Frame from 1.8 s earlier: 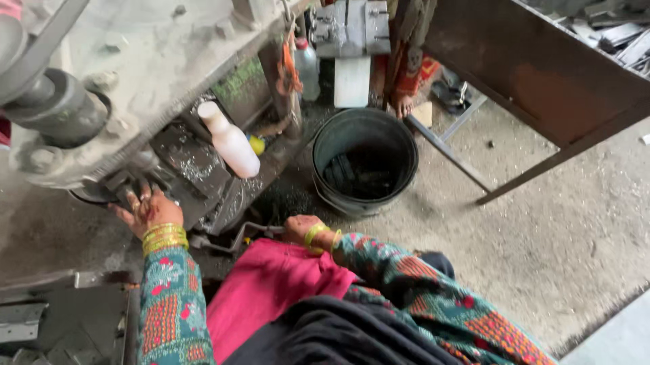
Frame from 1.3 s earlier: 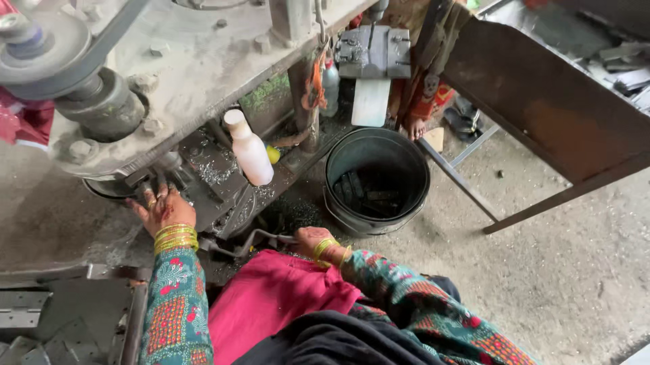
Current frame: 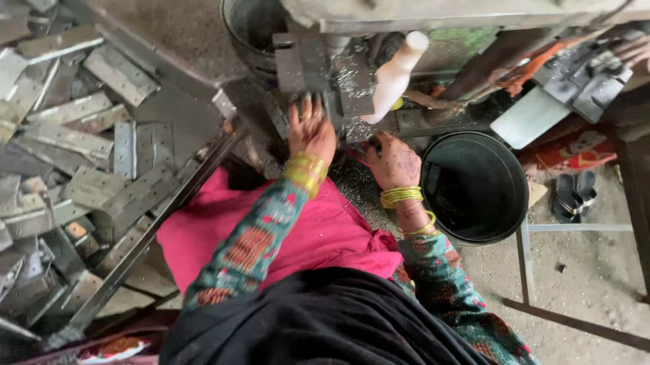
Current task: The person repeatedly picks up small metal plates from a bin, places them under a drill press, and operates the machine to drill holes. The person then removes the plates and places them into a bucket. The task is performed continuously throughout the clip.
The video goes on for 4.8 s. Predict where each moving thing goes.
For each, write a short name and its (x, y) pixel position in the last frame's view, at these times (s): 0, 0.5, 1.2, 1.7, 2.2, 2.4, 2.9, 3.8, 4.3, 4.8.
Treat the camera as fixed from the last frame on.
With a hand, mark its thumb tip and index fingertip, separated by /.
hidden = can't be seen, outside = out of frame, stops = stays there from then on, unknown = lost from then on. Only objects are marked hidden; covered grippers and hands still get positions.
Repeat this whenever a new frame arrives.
bent metal drill press lever: (352, 152) (356, 171) (359, 171) (357, 163) (363, 163) (363, 167) (363, 182) (348, 172) stops
steel hinge plate: (316, 89) (314, 83) (320, 76) (310, 57) (315, 50) (317, 46) hidden hidden hidden hidden
shiny steel hinge plate: (125, 150) (125, 150) (125, 150) (125, 150) (125, 150) (125, 150) (125, 150) (141, 161) (148, 156) (144, 146)
left hand: (314, 122)/(310, 104) (328, 112)/(324, 102) (332, 105)/(328, 100) (319, 93)/(313, 76) (326, 83)/(318, 73) (329, 76)/(316, 56) (244, 151)/(239, 147) (188, 164)/(171, 152) (188, 165)/(164, 146) (187, 162)/(168, 147)
right hand: (366, 146)/(376, 140) (362, 192)/(375, 194) (371, 188)/(381, 190) (373, 185)/(385, 183) (375, 180)/(385, 182) (372, 185)/(382, 185) (383, 176)/(388, 172) (365, 155)/(377, 147) (366, 157)/(378, 148) (360, 158)/(370, 148)

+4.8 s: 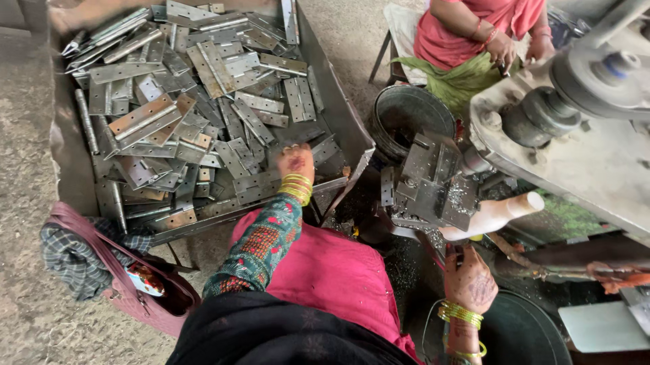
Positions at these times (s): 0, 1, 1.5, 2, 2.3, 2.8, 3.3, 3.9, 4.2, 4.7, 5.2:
bent metal drill press lever: (432, 251) (445, 254) (417, 263) (415, 264) (419, 259) (418, 262) (429, 258) (440, 264) (442, 256) (433, 248) (422, 255)
shiny steel hinge plate: (297, 138) (440, 197) (444, 179) (443, 173) (445, 167) (442, 158) (438, 162) (449, 179) (437, 177) (442, 175) (441, 169)
left hand: (305, 165)/(301, 147) (427, 228)/(440, 220) (432, 203)/(432, 201) (430, 195)/(429, 194) (434, 190)/(432, 182) (431, 179)/(433, 159) (430, 189)/(430, 172) (454, 204)/(460, 193) (412, 184)/(420, 179) (430, 200)/(435, 183) (427, 197)/(424, 189)
right hand: (452, 250)/(462, 248) (457, 252)/(465, 251) (418, 285)/(423, 290) (418, 281)/(423, 286) (422, 281)/(429, 289) (420, 279)/(427, 291) (446, 272)/(450, 270) (457, 249)/(464, 250) (461, 250)/(467, 250) (448, 262)/(457, 262) (428, 274)/(435, 281)

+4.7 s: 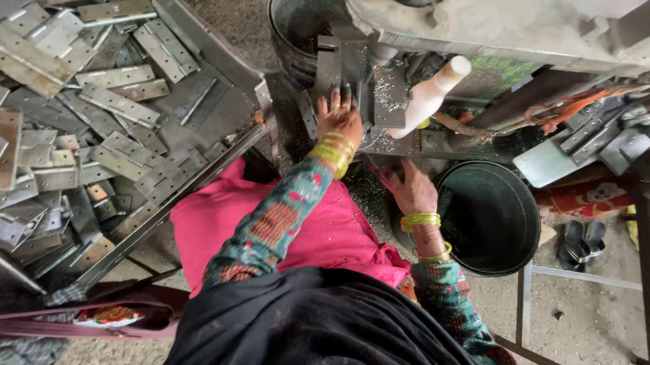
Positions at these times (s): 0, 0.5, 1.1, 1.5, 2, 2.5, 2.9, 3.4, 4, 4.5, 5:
bent metal drill press lever: (373, 168) (370, 176) (370, 175) (369, 177) (371, 175) (367, 189) (374, 175) (372, 176) (369, 157) (374, 160) (364, 184)
shiny steel hinge plate: (350, 91) (345, 86) (348, 75) (346, 66) (344, 59) hidden hidden hidden hidden hidden hidden
dark steel hinge plate: (197, 101) (197, 101) (197, 101) (197, 101) (197, 101) (197, 101) (197, 109) (210, 114) (290, 143) (349, 86) (345, 89)
left hand: (353, 121)/(352, 100) (347, 121)/(342, 112) (351, 105)/(348, 103) (345, 98)/(340, 89) (348, 82)/(340, 66) (316, 143)/(315, 127) (202, 120)/(180, 104) (202, 114)/(195, 104) (276, 139)/(283, 122) (353, 120)/(352, 106) (349, 126)/(351, 105)
right hand: (390, 177)/(399, 172) (381, 191)/(391, 194) (378, 193)/(389, 196) (382, 194)/(392, 200) (379, 192)/(388, 197) (381, 205)/(394, 204) (402, 153)/(413, 153) (397, 157)/(408, 157) (384, 150)/(392, 148) (386, 166)/(397, 149) (370, 207)/(379, 204)

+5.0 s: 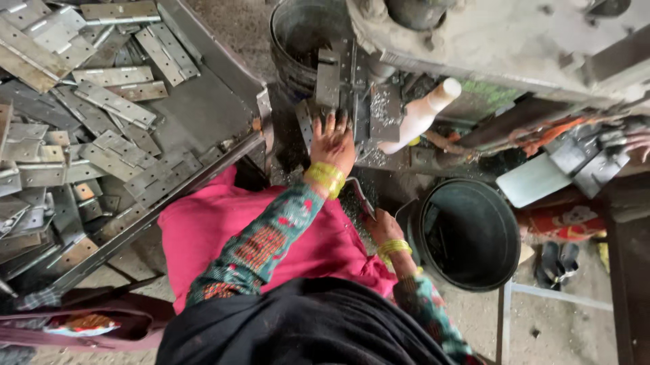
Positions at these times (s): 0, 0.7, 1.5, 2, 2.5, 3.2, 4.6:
dark steel hinge plate: (347, 101) (349, 93) (351, 82) (349, 78) (336, 69) (347, 120) (352, 114)
left hand: (349, 138)/(352, 117) (351, 123)/(349, 111) (351, 112)/(350, 97) (350, 102)/(345, 91) (350, 103)/(345, 92) (343, 161)/(345, 144) (350, 149)/(348, 129)
right hand: (366, 217)/(375, 215) (376, 205)/(386, 208) (370, 204)/(377, 207) (373, 206)/(383, 209) (373, 212)/(381, 218) (378, 194)/(390, 186) (371, 200)/(385, 196)

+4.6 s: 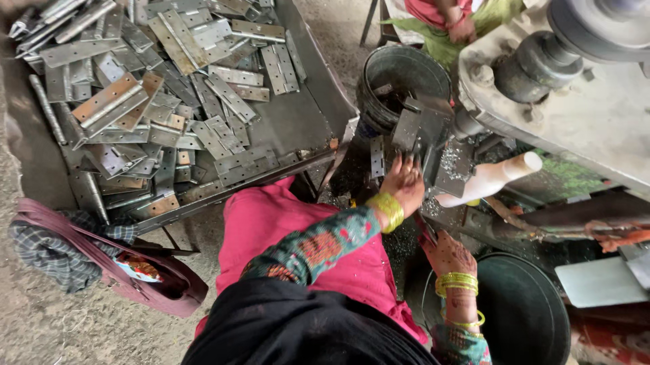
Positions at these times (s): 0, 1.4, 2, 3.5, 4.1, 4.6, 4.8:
bent metal drill press lever: (425, 229) (408, 227) (407, 231) (411, 232) (413, 229) (415, 226) (421, 223)
dark steel hinge plate: (424, 154) (420, 145) (420, 146) (430, 141) (435, 125) stops
left hand: (415, 185)/(417, 167) (411, 176)/(411, 162) (414, 171)/(413, 160) (413, 171)/(412, 174) (429, 149)/(432, 129) (425, 137)/(423, 124) (423, 140)/(422, 124)
right hand: (423, 240)/(437, 240) (411, 250)/(411, 253) (409, 249)/(421, 248) (412, 250)/(416, 256) (414, 251)/(420, 255) (414, 246)/(423, 254) (424, 243)/(434, 248)

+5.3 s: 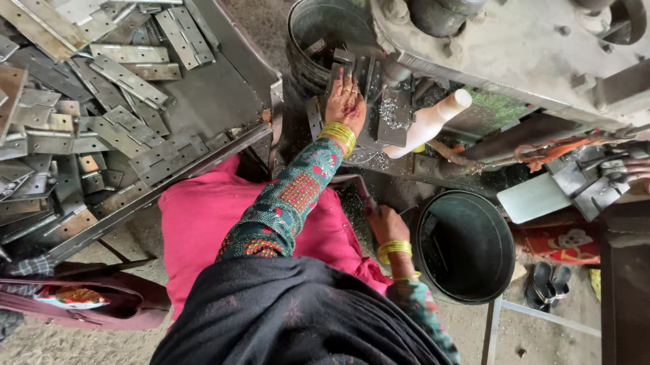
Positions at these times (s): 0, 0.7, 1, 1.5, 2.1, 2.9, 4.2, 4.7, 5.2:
grey steel hinge plate: (168, 159) (168, 159) (161, 167) (167, 166) (160, 160) (354, 108) (354, 105) (350, 95) (356, 80)
left hand: (353, 99)/(350, 82) (164, 145)/(164, 146) (159, 179)/(134, 164) (161, 175)/(125, 154) (142, 171)/(126, 161) (360, 157)/(358, 137) (340, 114)/(340, 116) (350, 126)/(348, 118) (352, 108)/(350, 98)
right hand: (368, 211)/(376, 218) (384, 190)/(394, 185) (379, 190)/(391, 186) (380, 189)/(391, 190) (380, 194)/(390, 190) (368, 195)/(383, 190) (371, 202)/(382, 200) (362, 212)/(369, 216) (363, 211)/(373, 213)

